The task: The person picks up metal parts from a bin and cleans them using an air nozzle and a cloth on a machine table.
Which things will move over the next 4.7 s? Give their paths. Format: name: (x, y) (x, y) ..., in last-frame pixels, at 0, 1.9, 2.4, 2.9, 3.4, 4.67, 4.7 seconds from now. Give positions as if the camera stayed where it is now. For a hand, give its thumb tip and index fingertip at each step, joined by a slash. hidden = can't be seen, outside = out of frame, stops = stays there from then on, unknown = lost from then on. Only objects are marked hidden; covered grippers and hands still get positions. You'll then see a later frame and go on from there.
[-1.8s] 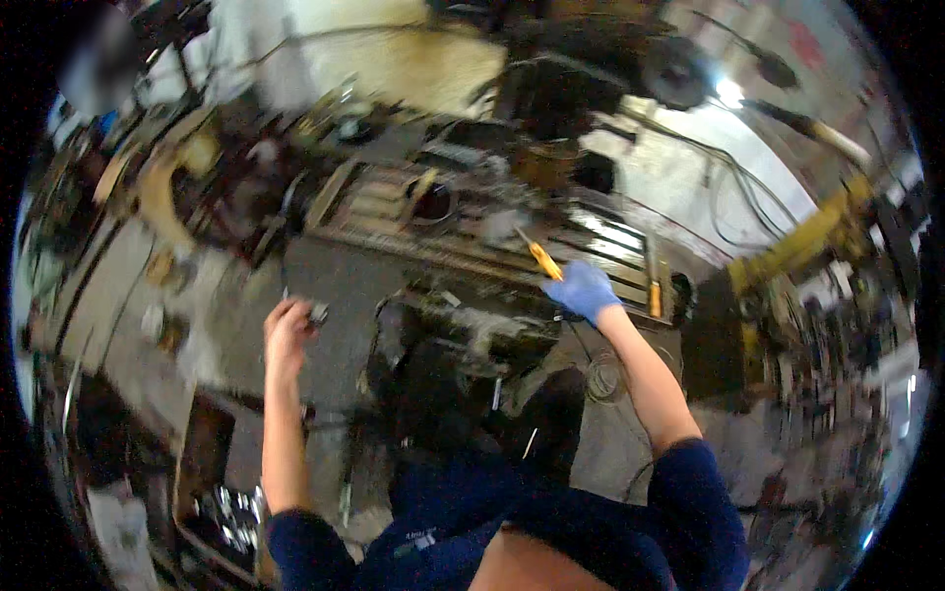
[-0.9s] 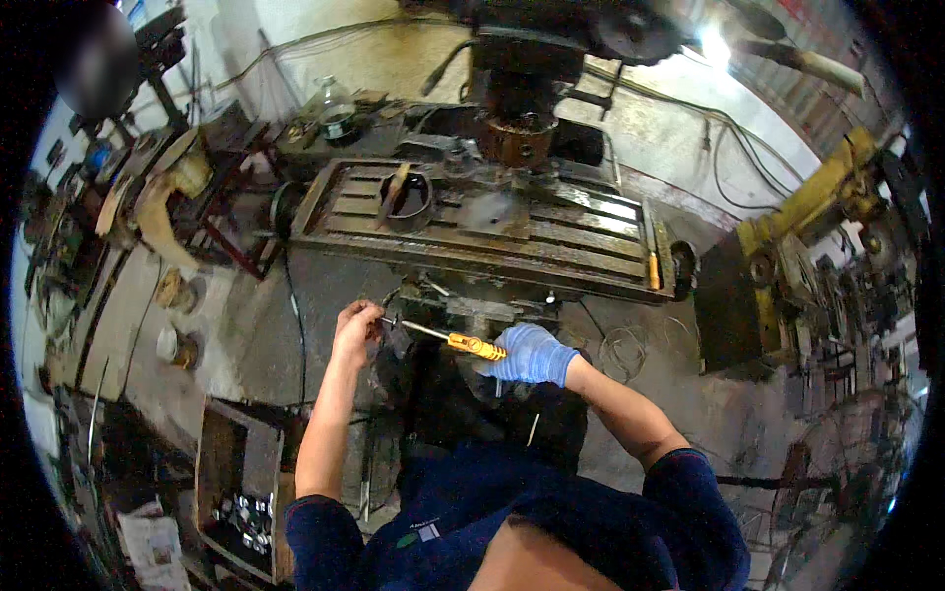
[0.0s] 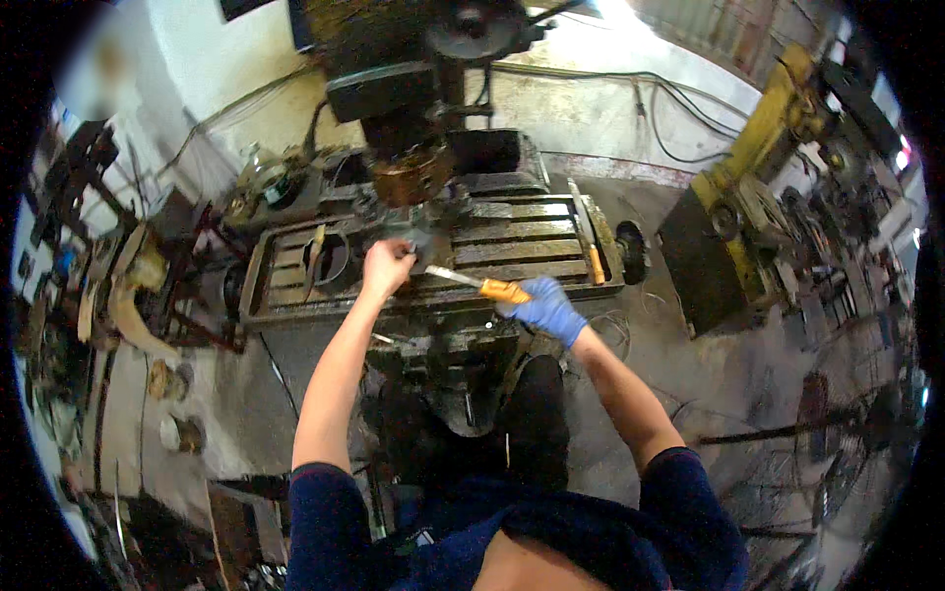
yellow air blow gun: (499, 290) (498, 315) stops
small metal block: (408, 253) hidden (415, 216) (410, 216) (412, 216) hidden hidden
long machine feed lever: hidden (688, 62) (623, 90) (625, 82) (600, 99) (594, 144) (593, 144)
left hand: (413, 257)/(408, 251) (420, 222)/(405, 239) (419, 226)/(402, 233) (413, 223)/(399, 226) (415, 221)/(397, 222) (345, 326)/(344, 310) (345, 326)/(344, 309)
right hand: (498, 311)/(502, 297) (740, 88)/(725, 67) (728, 157)/(711, 125) (726, 121)/(704, 107) (717, 171)/(688, 149) (669, 218)/(645, 214) (668, 219)/(644, 214)

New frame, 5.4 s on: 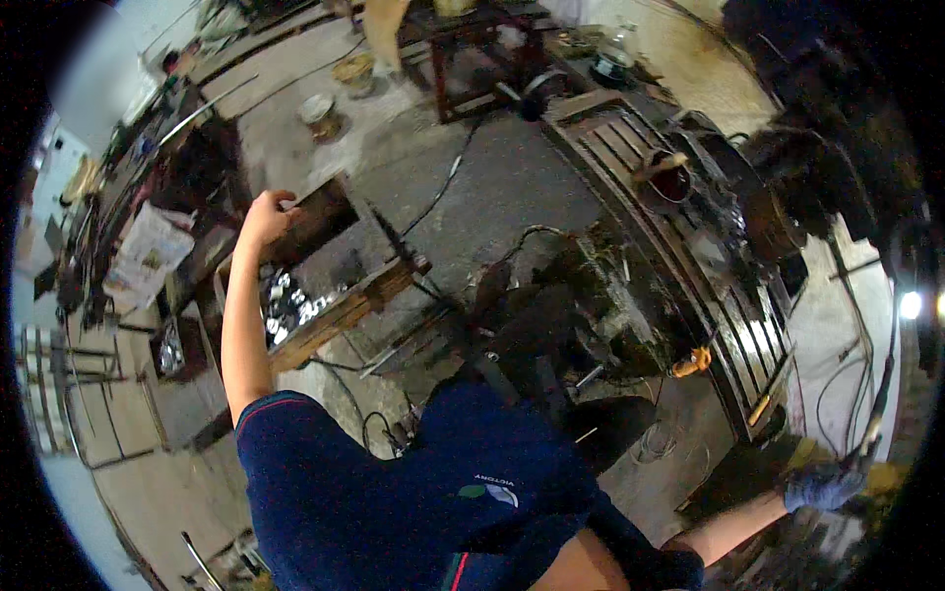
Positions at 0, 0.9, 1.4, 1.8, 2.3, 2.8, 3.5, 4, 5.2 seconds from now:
yellow air blow gun: (694, 361) (694, 361) (694, 361) (708, 362) (596, 318) (730, 315) (677, 371) (666, 342) (705, 358)
small metal block: hidden hidden (316, 164) (488, 155) (545, 228) (515, 231) (610, 263) (578, 242) (675, 257)
left hand: (295, 212)/(289, 199) (293, 265)/(286, 258) (305, 165)/(314, 154) (477, 139)/(486, 143) (547, 219)/(555, 213) (518, 214)/(520, 219) (617, 257)/(614, 257) (591, 225)/(586, 233) (670, 263)/(673, 251)

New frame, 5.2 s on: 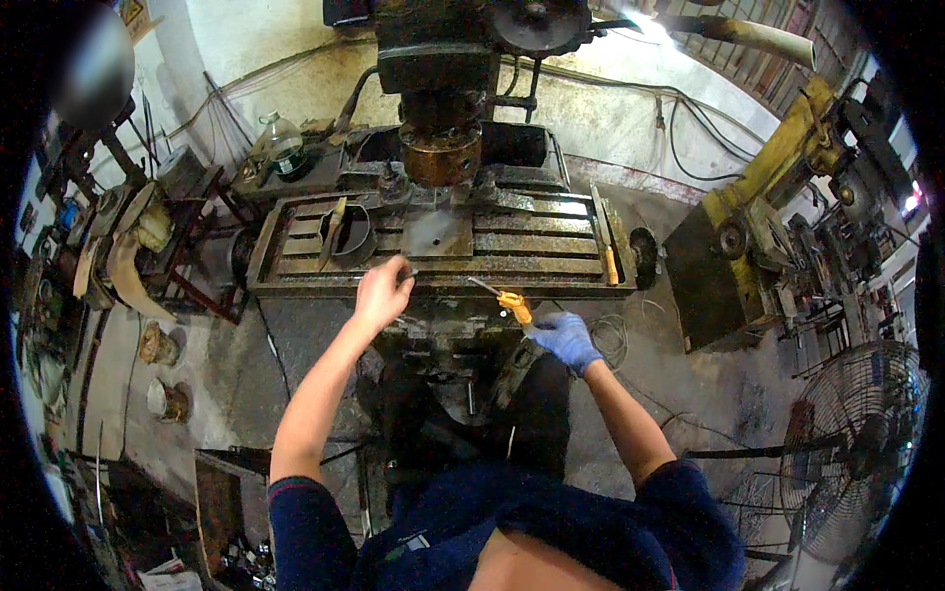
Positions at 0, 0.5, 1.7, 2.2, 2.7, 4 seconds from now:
small metal block: (409, 273) (433, 220) (446, 197) (439, 200) (440, 200) hidden
long machine feed lever: (716, 30) (716, 30) (733, 31) (681, 114) (682, 117) (674, 109)
left hand: (411, 282)/(404, 272) (433, 228)/(430, 217) (444, 206)/(434, 195) (441, 207)/(424, 207) (441, 207)/(423, 206) (320, 253)/(326, 239)
right hand: (527, 331)/(540, 328) (602, 357)/(603, 355) unknown

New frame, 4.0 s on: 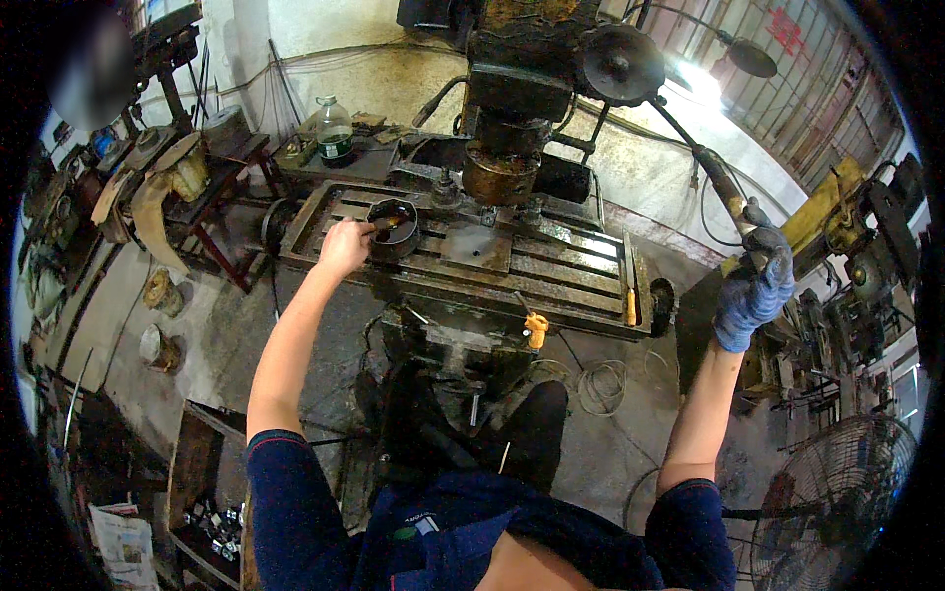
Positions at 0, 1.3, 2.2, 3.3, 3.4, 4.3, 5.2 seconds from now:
yellow air blow gun: (534, 327) (534, 327) (534, 327) (534, 327) (534, 327) (534, 327) (551, 316)
long machine feed lever: (716, 173) (711, 178) (696, 194) (701, 188) (702, 186) (737, 162) (754, 122)
wooden-handled brush: (381, 225) (446, 216) (448, 224) (380, 209) (384, 213) (391, 221) (391, 224)
left hand: (363, 238)/(370, 227) (431, 223)/(431, 218) (429, 234)/(433, 230) (368, 228)/(364, 216) (373, 235)/(372, 220) (380, 239)/(373, 226) (226, 494)/(215, 485)
right hand: (779, 254)/(754, 230) (769, 268)/(744, 245) (738, 286)/(715, 274) (749, 279)/(728, 260) (755, 278)/(732, 258) (814, 211)/(796, 183) (541, 326)/(538, 326)

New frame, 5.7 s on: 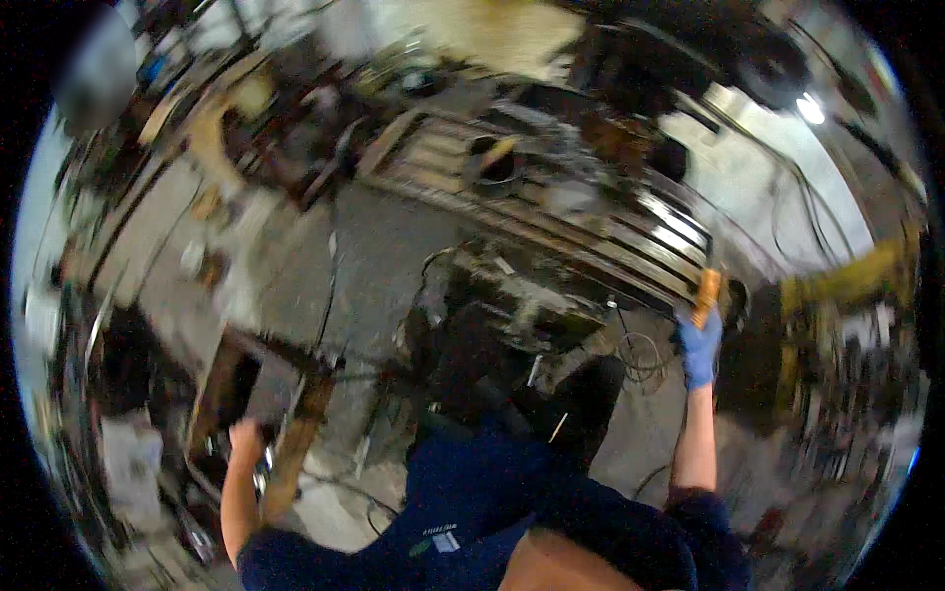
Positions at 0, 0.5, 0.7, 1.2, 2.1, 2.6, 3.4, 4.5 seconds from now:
yellow air blow gun: (707, 293) (618, 229) (612, 213) (566, 356) (632, 280) (617, 300) stops
small metal block: hidden hidden hidden (358, 266) (576, 194) (580, 182) (582, 173) hidden
long machine feed lever: (871, 163) (871, 163) (871, 163) (871, 163) (871, 163) (871, 163) (885, 176) (822, 229)
left hand: (261, 437)/(256, 429) (256, 441)/(247, 430) (247, 409)/(236, 405) (344, 269)/(351, 248) (575, 203)/(577, 192) (578, 188)/(577, 179) (582, 179)/(571, 168) (315, 302)/(312, 284)
right hand: (675, 308)/(691, 295) (607, 255)/(619, 257) (599, 234)/(613, 241) (559, 393)/(577, 374) (614, 292)/(617, 288) (632, 329)/(640, 321) unknown

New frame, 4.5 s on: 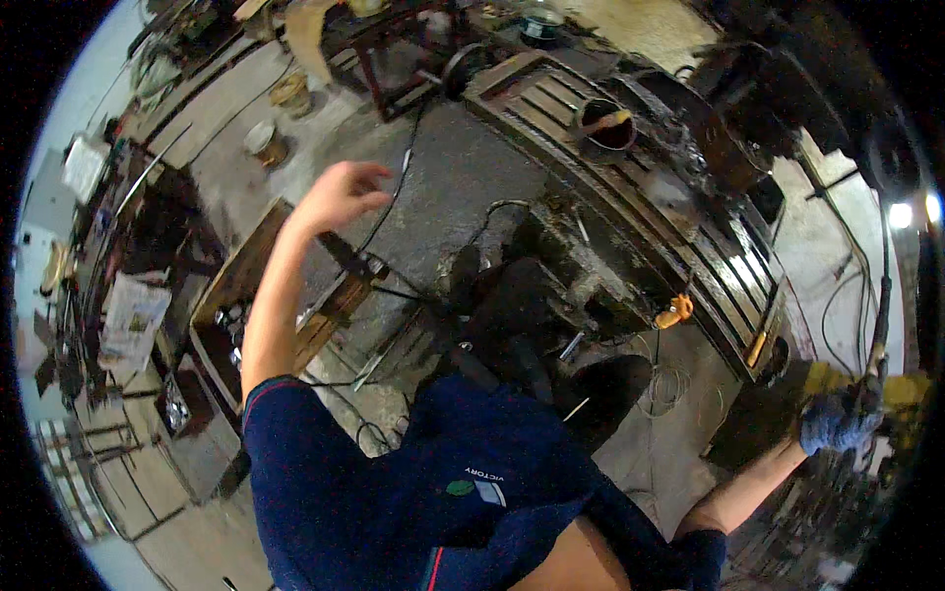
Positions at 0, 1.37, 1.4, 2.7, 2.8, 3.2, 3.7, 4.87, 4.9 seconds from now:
yellow air blow gun: (676, 310) (676, 310) (676, 310) (676, 310) (676, 310) (672, 309) (701, 270) (691, 296) (682, 296)
small metal block: hidden hidden hidden (530, 193) (529, 200) (527, 200) (494, 215) (669, 185) (663, 183)
long machine feed lever: (880, 328) (887, 304) (888, 304) hidden hidden hidden hidden hidden hidden
left hand: (385, 198)/(387, 180) (307, 282)/(305, 276) (309, 282)/(307, 275) (532, 170)/(538, 181) (531, 179)/(535, 185) (529, 192)/(534, 186) (495, 206)/(491, 195) (660, 189)/(665, 180) (658, 188)/(663, 179)

